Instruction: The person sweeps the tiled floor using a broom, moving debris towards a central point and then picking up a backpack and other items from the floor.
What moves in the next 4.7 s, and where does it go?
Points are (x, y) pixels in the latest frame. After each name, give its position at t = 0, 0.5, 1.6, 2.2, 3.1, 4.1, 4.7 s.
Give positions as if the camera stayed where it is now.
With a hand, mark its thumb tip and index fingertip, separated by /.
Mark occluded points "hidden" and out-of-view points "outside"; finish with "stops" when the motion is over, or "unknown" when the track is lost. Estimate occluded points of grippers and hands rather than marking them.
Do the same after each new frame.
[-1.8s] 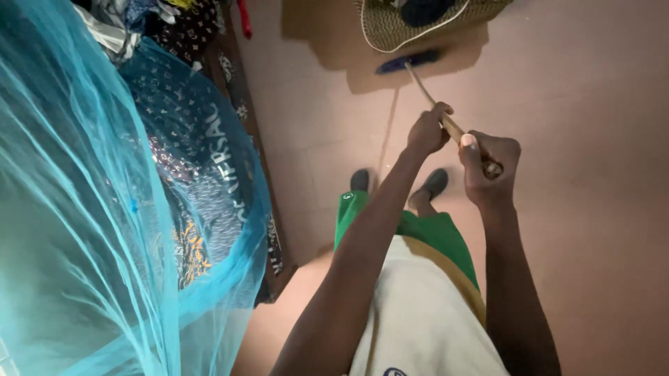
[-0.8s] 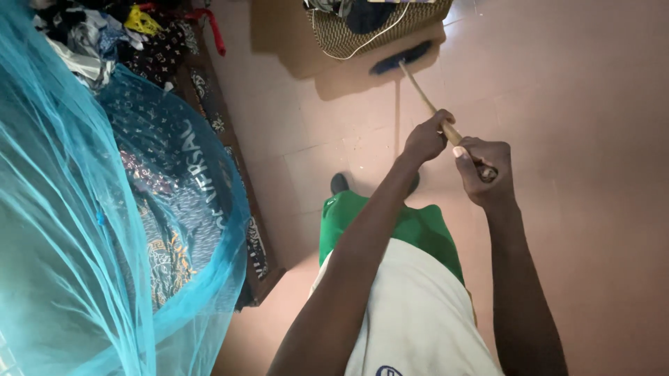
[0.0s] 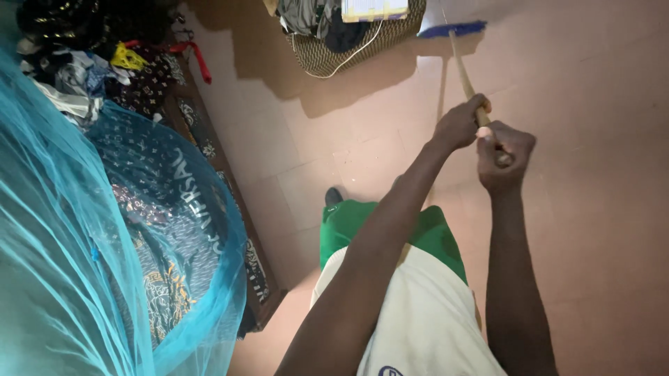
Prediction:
broom with blue head and wooden handle: (467, 86) (468, 125) outside outside outside outside outside
left hand: (486, 121)/(486, 109) (482, 152)/(483, 142) outside outside outside outside outside
right hand: (485, 128)/(487, 149) (505, 146)/(512, 176) outside outside outside outside outside

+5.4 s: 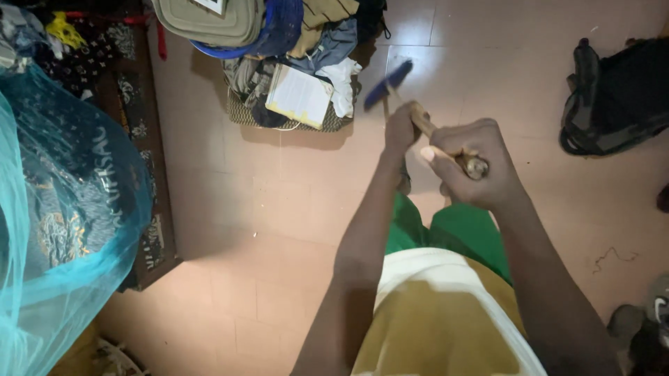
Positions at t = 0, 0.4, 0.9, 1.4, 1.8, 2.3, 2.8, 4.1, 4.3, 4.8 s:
broom with blue head and wooden handle: (399, 99) (463, 82) (520, 115) (564, 33) (580, 121) (630, 19) (661, 57) outside outside outside
left hand: (430, 115)/(422, 115) (472, 107)/(470, 104) (517, 132)/(509, 124) (556, 63)/(558, 61) (566, 142)/(563, 129) (609, 58)/(603, 38) (638, 116)/(640, 80) outside outside outside
right hand: (433, 156)/(454, 172) (530, 125)/(540, 140) (668, 149)/outside (603, 82)/(615, 99) outside outside outside outside outside outside

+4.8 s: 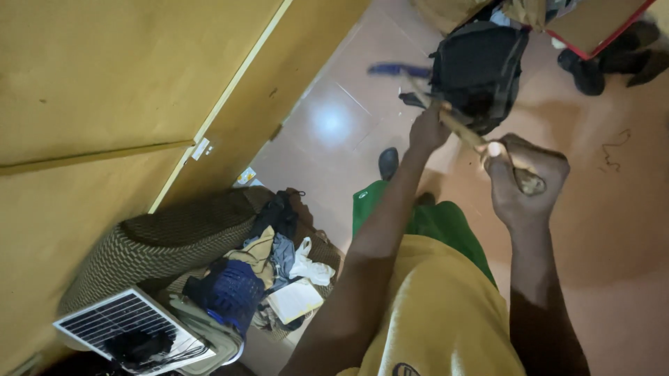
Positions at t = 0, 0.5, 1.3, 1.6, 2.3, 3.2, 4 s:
broom with blue head and wooden handle: (426, 100) (430, 103) (414, 137) (455, 184) (560, 231) (487, 233) (509, 239)
left hand: (450, 123)/(446, 107) (449, 126)/(451, 109) (426, 145)/(425, 139) (436, 165)/(430, 159) (535, 211)/(524, 196) (472, 212)/(463, 202) (501, 224)/(494, 213)
right hand: (493, 144)/(485, 170) (497, 127)/(492, 137) (509, 171)/(505, 200) (602, 238)/(594, 267) outside (566, 308)/(578, 316) (601, 339)/(624, 343)

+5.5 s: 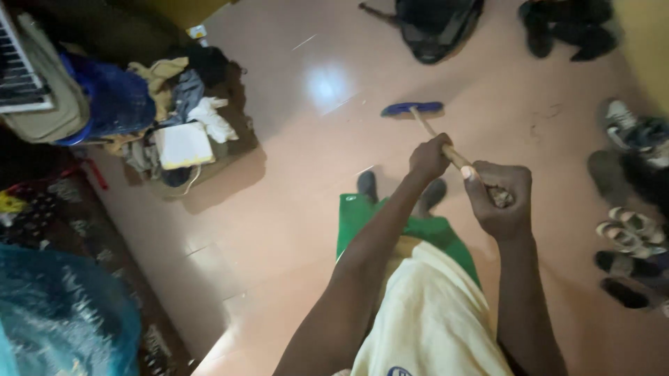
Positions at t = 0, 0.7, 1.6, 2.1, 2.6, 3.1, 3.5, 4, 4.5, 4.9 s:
broom with blue head and wooden handle: (430, 129) (498, 135) outside (516, 14) (524, 105) (562, 74) (632, 51) outside outside (665, 64)
left hand: (451, 153)/(449, 145) (548, 157)/(550, 150) outside outside (597, 32)/(586, 26) (647, 1)/outside outside outside outside outside
right hand: (468, 171)/(482, 193) (655, 168)/(661, 199) outside outside outside outside outside outside outside outside

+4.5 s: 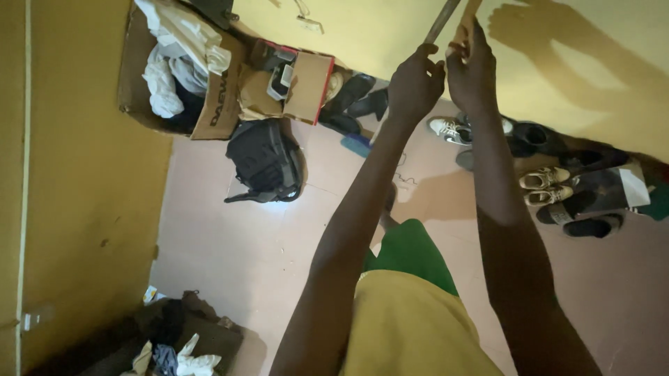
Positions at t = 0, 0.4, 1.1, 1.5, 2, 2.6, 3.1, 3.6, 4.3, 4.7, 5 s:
broom with blue head and wooden handle: (431, 40) (436, 89) stops
black and grey backpack: (266, 160) (266, 160) (266, 160) (271, 152) (290, 153) (281, 175) (183, 92) (173, 87) stops
left hand: (442, 63)/(435, 47) (379, 110)/(377, 105) (257, 189)/(255, 189) (263, 184)/(262, 188) (268, 183)/(266, 192) (224, 215)/(229, 227) (134, 142)/(133, 143) (263, 136)/(263, 134) (258, 181)/(259, 179) (253, 179)/(254, 179) (266, 157)/(259, 160)
right hand: (453, 49)/(472, 13) (398, 111)/(393, 92) (290, 154)/(290, 148) (287, 137)/(287, 132) (278, 137)/(288, 125) (244, 142)/(257, 132) (181, 60)/(186, 45) (324, 108)/(329, 107) (258, 143)/(261, 141) (283, 148)/(281, 145) (281, 127)/(272, 115)

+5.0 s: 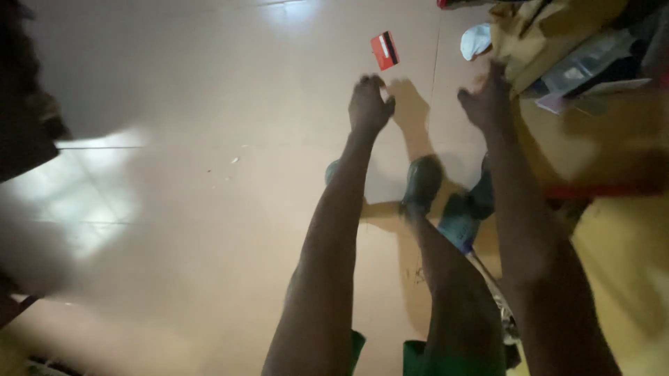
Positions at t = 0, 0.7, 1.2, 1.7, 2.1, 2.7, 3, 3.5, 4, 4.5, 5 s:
broom with blue head and wooden handle: (493, 286) (493, 286) (493, 286) (493, 286) (493, 286) outside outside outside outside outside outside
small red card: (385, 50) (428, 127) outside hidden hidden hidden hidden hidden hidden hidden hidden
small white crumpled wad: (476, 41) (467, 121) hidden hidden hidden hidden hidden hidden hidden hidden hidden
left hand: (392, 98)/(382, 83) (414, 126)/(409, 125) outside outside outside outside outside outside outside outside outside
right hand: (462, 93)/(487, 63) (451, 126)/(463, 104) unknown

